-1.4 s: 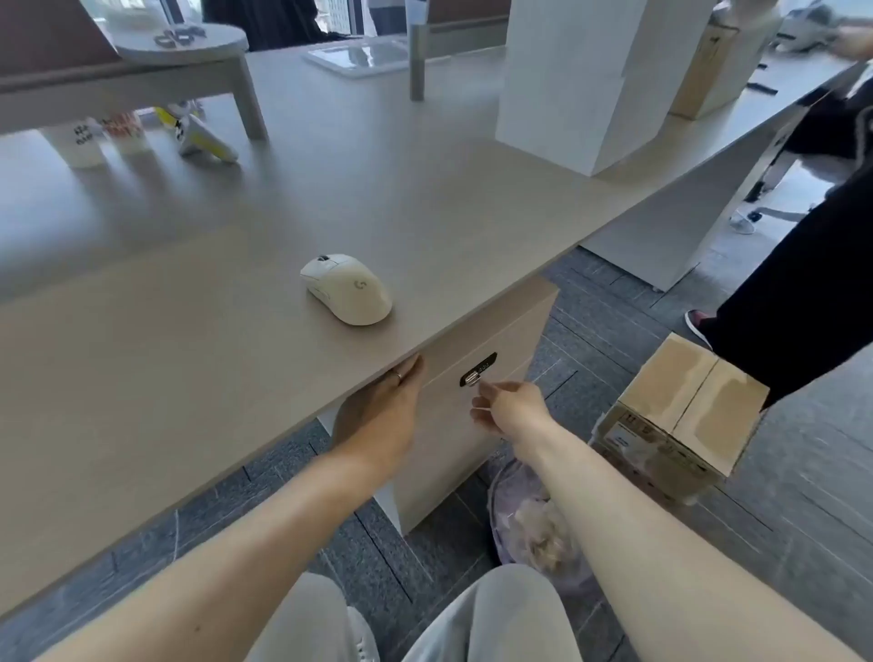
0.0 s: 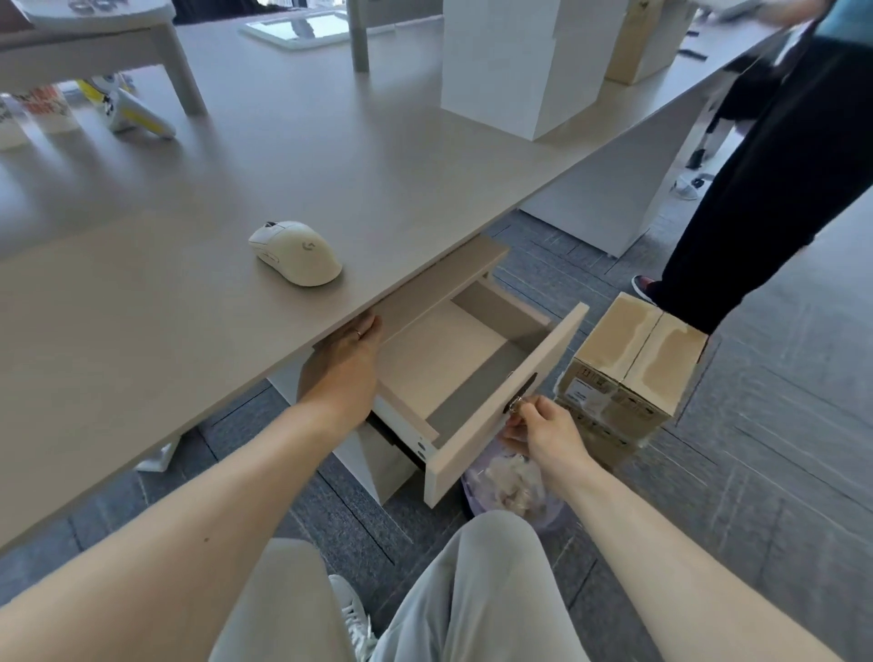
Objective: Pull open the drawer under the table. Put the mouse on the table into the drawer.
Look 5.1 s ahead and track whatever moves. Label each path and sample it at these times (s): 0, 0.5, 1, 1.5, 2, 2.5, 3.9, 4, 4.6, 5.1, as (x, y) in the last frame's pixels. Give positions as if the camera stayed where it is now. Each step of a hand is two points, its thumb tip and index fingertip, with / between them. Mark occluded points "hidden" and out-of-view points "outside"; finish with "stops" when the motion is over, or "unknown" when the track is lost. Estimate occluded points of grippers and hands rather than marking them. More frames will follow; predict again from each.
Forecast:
wooden drawer: (471, 382) (493, 397) (503, 404) (505, 405) (493, 412) stops
white computer mouse: (296, 252) (296, 252) (296, 252) (296, 252) (296, 252) (296, 252) (374, 207) (424, 225) (502, 329) (485, 342)
left hand: (340, 370)/(377, 308) (343, 371)/(377, 308) (353, 368)/(381, 306) (352, 372)/(381, 308) (402, 376)/(430, 338) (195, 312)/(156, 262) (293, 319)/(268, 261) (369, 325)/(347, 258) (452, 384)/(409, 303) (448, 404)/(409, 309)
right hand: (524, 409)/(507, 416) (560, 439)/(548, 450) (584, 454)/(574, 469) (590, 460)/(578, 474) (619, 432)/(613, 442) (307, 282)/(322, 238) (387, 231)/(380, 190) (434, 247)/(431, 201) (493, 356)/(506, 305) (491, 378)/(489, 338)

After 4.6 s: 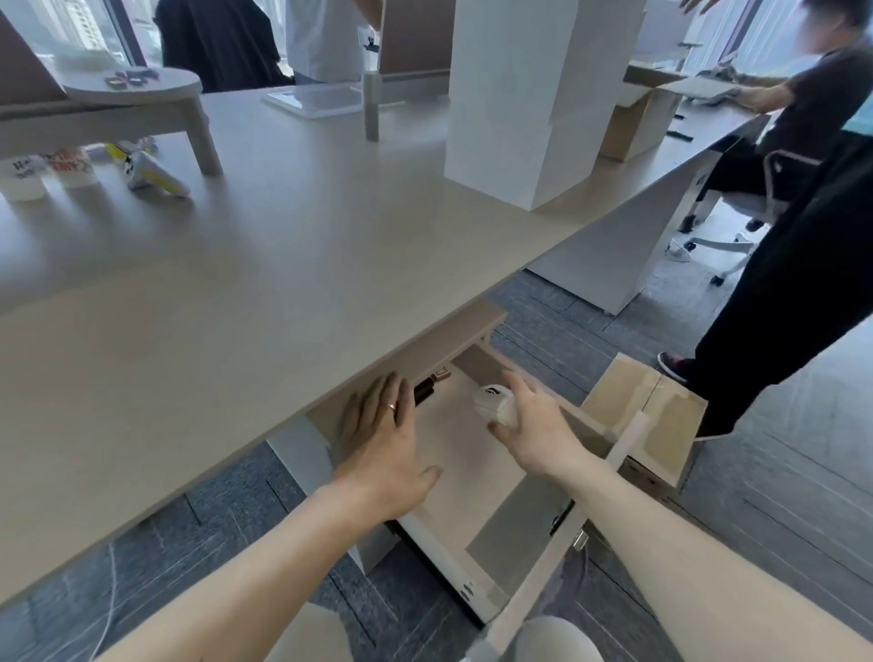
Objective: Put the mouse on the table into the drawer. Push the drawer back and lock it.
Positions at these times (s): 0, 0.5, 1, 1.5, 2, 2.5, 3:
wooden drawer: (498, 491) (498, 491) (498, 491) (498, 491) (507, 484) (477, 452) (445, 400)
white computer mouse: (498, 407) (480, 416) (478, 419) (480, 439) (480, 439) (480, 439) hidden
left hand: (445, 457)/(404, 369) (440, 477)/(404, 376) (438, 474)/(404, 375) (437, 468)/(403, 372) (449, 459)/(378, 377) (460, 467)/(375, 379) (406, 438)/(382, 374)
right hand: (488, 426)/(502, 372) (487, 446)/(486, 403) (481, 452)/(482, 415) (488, 421)/(503, 375) (597, 476)/(615, 467) (538, 441)/(531, 423) (468, 401)/(462, 372)

